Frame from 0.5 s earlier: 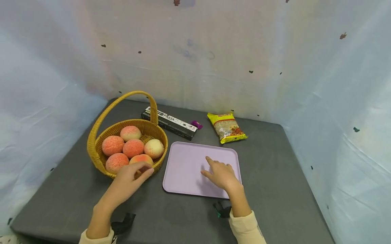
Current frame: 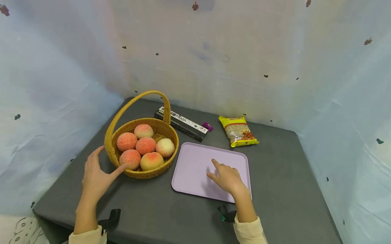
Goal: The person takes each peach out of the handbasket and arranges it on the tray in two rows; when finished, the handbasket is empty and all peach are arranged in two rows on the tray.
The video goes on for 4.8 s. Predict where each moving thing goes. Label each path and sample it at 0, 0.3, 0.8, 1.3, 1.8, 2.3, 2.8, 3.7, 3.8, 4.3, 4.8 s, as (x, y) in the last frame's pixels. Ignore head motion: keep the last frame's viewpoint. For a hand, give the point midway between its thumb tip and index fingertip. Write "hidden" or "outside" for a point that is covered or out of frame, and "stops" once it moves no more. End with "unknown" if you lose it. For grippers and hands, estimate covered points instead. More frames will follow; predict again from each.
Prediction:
pink-orange peach: (145, 146) (145, 146) (145, 146) (145, 146) (145, 146) (145, 146) (145, 147) (145, 148) (145, 147) (144, 143) (152, 137)
left hand: (112, 157) (121, 151) (121, 153) stops
right hand: (207, 168) (207, 169) (198, 165) (171, 147) (147, 132) (142, 137) (138, 140) (135, 146) (135, 145) (134, 140) (143, 133)

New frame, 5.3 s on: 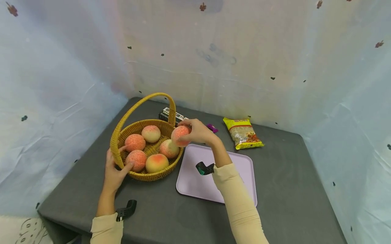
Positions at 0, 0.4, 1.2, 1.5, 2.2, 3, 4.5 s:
pink-orange peach: (181, 136) (194, 146) (197, 150) (197, 152) stops
right hand: (174, 133) (190, 143) (194, 147) (193, 148) (193, 150) (171, 139) (147, 168)

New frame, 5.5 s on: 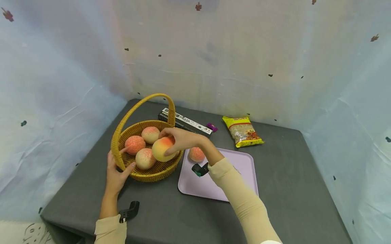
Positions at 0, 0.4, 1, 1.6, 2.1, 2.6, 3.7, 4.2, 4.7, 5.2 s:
yellow peach with red blush: (164, 149) (200, 146) (219, 153) (218, 157) stops
right hand: (159, 147) (196, 144) (216, 151) (214, 153) (214, 153) (200, 134) (145, 145) (155, 152) (160, 153) (156, 147)

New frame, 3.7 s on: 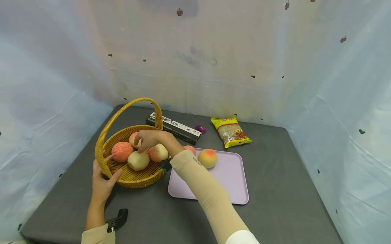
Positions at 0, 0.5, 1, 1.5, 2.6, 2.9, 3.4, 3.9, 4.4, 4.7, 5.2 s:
cream and pink peach: (159, 152) (157, 153) (158, 153) (158, 153) (185, 138) (213, 143) (229, 157) (228, 161) stops
right hand: (132, 150) (143, 157) (149, 158) (145, 152) (180, 136) (208, 141) (225, 154) (224, 158) (224, 161) (223, 160) (225, 156)

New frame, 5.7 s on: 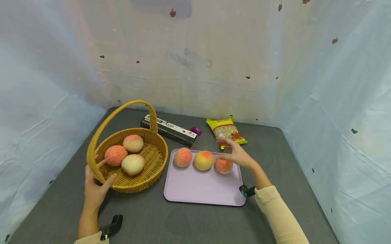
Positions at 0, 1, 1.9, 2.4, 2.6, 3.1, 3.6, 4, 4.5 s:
right hand: (214, 148) (158, 141) (133, 150) (131, 143) (128, 140) (119, 140) (120, 143) (121, 143) (125, 147)

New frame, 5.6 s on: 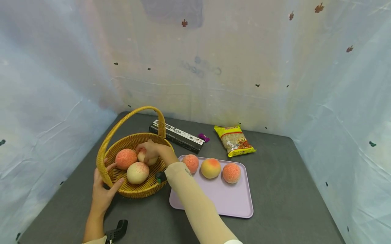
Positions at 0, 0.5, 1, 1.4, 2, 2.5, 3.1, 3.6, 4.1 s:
cream peach with pink top: (147, 156) (147, 156) (147, 154) (146, 149) (154, 153) (171, 163) (185, 181) (187, 190) (186, 192)
right hand: (137, 159) (138, 157) (139, 153) (137, 149) (147, 152) (165, 163) (179, 181) (182, 190) (181, 193)

